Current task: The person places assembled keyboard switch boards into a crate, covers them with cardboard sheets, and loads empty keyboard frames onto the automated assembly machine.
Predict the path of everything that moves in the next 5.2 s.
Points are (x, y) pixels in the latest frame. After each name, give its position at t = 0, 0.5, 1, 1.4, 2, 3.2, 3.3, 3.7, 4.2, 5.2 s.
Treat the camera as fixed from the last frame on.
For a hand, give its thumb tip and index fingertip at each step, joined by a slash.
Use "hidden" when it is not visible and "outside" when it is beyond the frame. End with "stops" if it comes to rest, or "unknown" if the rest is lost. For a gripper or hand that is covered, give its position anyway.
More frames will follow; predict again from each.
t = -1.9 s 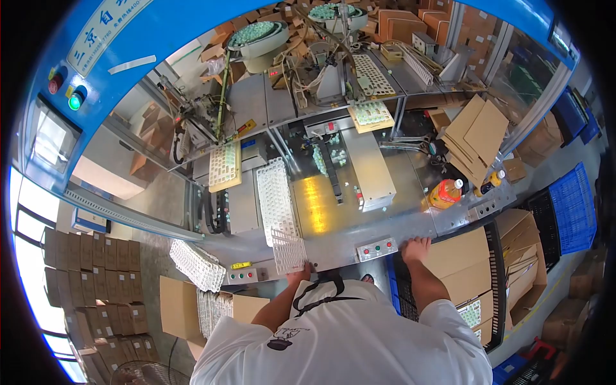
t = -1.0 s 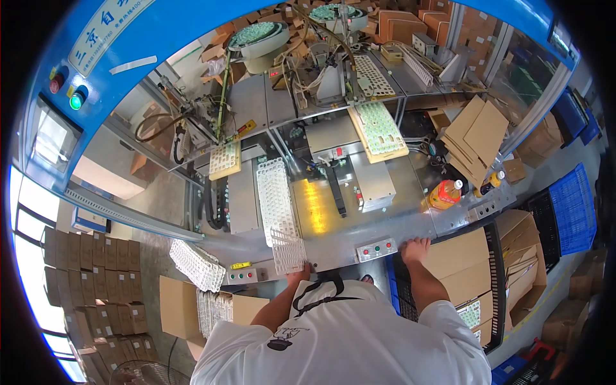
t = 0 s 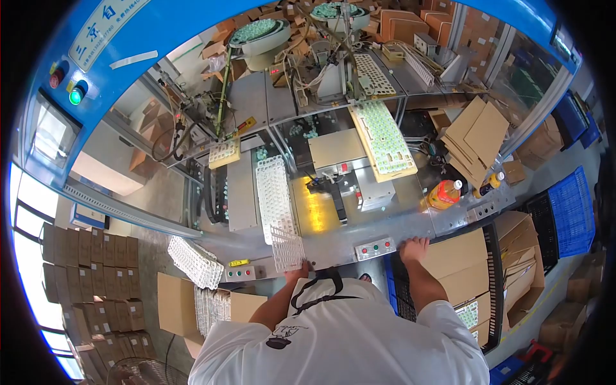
empty white keyboard frame: (287, 247) (288, 246) (295, 217) (309, 219) (336, 177) (346, 135) stops
keyboard board with green switches: (384, 139) (384, 139) (384, 139) (347, 179) (418, 194) (448, 294) (450, 293) (444, 290) (443, 284) (443, 284)
left hand: (306, 263)/(299, 258) (305, 262)/(299, 257) (294, 258)/(295, 251) (297, 247)/(305, 244) (322, 216)/(321, 200) (306, 229)/(307, 223) (323, 240)/(326, 232) (331, 252)/(334, 246) (263, 232)/(248, 235) (261, 231)/(256, 228)
right hand: (404, 245)/(409, 243) (404, 245)/(409, 242) (384, 176)/(398, 159) (335, 157)/(347, 134) (458, 168)/(437, 152) (446, 280)/(459, 293) (445, 278)/(460, 292) (427, 286)/(449, 291) (403, 273)/(413, 266) (402, 270)/(412, 260)

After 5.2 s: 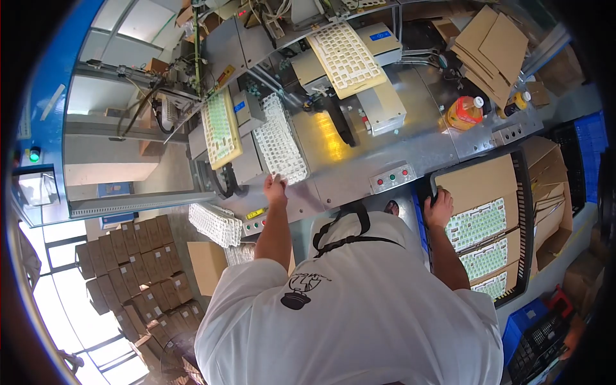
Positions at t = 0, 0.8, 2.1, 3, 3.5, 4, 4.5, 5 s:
empty white keyboard frame: (280, 141) (379, 191) hidden (288, 198) (285, 194) (285, 189) stops
left hand: (278, 176)/(273, 174) (348, 204)/(356, 196) unknown
right hand: (430, 198)/(440, 187) (381, 195)/(381, 180) (453, 196)/(458, 193) (453, 203)/(456, 200) (450, 200)/(454, 198) (451, 200)/(455, 197) (456, 198)/(460, 196) (459, 198)/(463, 196)

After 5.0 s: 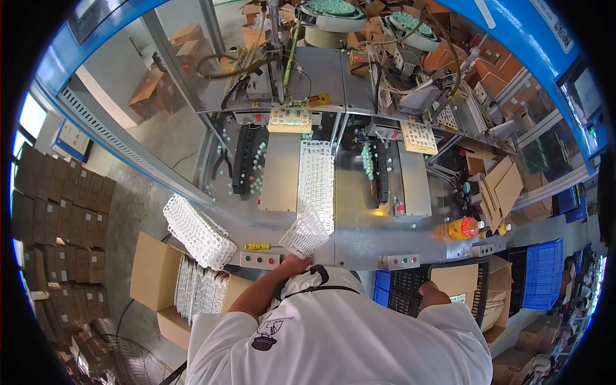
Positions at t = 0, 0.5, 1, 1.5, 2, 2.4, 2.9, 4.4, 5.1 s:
empty white keyboard frame: (305, 234) (303, 234) (302, 233) (302, 232) (300, 232) (300, 232) (301, 232) (314, 229) (292, 219)
left hand: (311, 261)/(311, 252) (311, 261)/(310, 254) (311, 261)/(310, 253) (311, 260)/(310, 252) (311, 260)/(309, 253) (310, 260)/(309, 252) (311, 260)/(309, 252) (309, 259)/(309, 253) (295, 259)/(295, 248)
right hand: (424, 291)/(427, 290) (423, 291)/(426, 290) (425, 293)/(428, 292) (422, 292)/(426, 291) (422, 291)/(424, 288) (424, 293)/(426, 289) (424, 293)/(428, 292) (381, 284)/(367, 269) (218, 342)/(209, 343)

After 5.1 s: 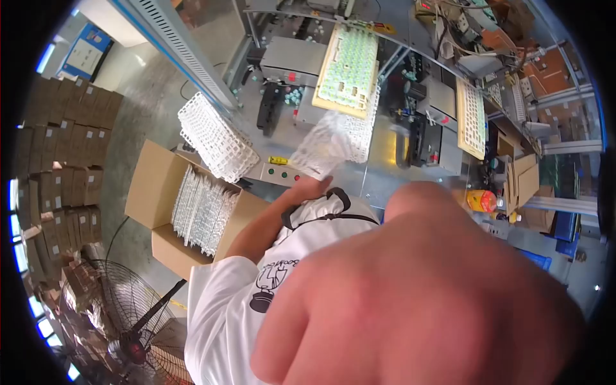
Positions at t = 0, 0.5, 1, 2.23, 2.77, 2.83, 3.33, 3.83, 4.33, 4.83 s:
empty white keyboard frame: (324, 145) (253, 123) (274, 117) (284, 89) (282, 91) (283, 89) (281, 93) (306, 47) stops
keyboard board with green switches: (347, 67) (347, 67) (300, 85) (412, 220) (410, 206) (411, 205) (412, 204) (407, 205) (408, 189) (406, 190)
empty white keyboard frame: (217, 137) (217, 137) (217, 137) (217, 137) (217, 137) (217, 137) (217, 137) (217, 137) (209, 135) (203, 138)
left hand: (329, 186)/(330, 174) (303, 162)/(300, 155) (278, 154)/(275, 143) (266, 105)/(267, 91) (269, 119)/(266, 97) (267, 118)/(265, 97) (305, 75)/(306, 51) (258, 172)/(255, 162) (230, 163)/(220, 154) (207, 151)/(194, 149)
right hand: (365, 274)/(365, 278) (310, 248)/(318, 232) (290, 60)/(312, 49) (438, 192)/(443, 183) (446, 183)/(445, 167) (448, 179)/(446, 163) (448, 175)/(445, 162) (429, 181)/(432, 170) (423, 159)/(412, 143) (427, 184)/(407, 162)

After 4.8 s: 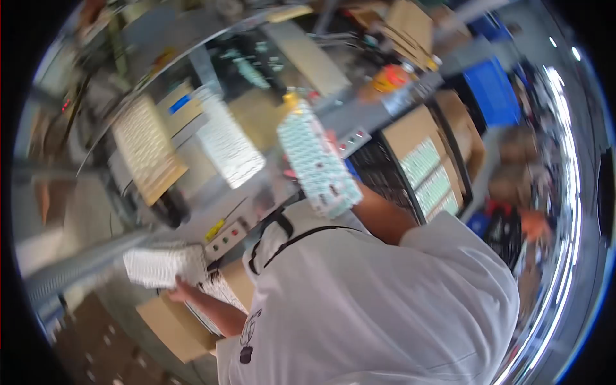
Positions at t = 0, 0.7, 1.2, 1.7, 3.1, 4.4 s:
keyboard board with green switches: (317, 162) (410, 133) (407, 130) (399, 135) stops
empty white keyboard frame: (165, 265) (221, 247) (337, 139) (317, 138) (327, 126) (327, 126)
left hand: (176, 274)/(168, 282) (244, 252)/(235, 246) (292, 164)/(288, 159) (271, 160)/(262, 150) (281, 228)/(273, 221) (284, 230)/(281, 228)
right hand: (331, 133)/(297, 134) (415, 118)/(428, 125) (403, 128)/(410, 121) (432, 98)/(437, 96) (410, 34)/(417, 39) (410, 36)/(418, 40)

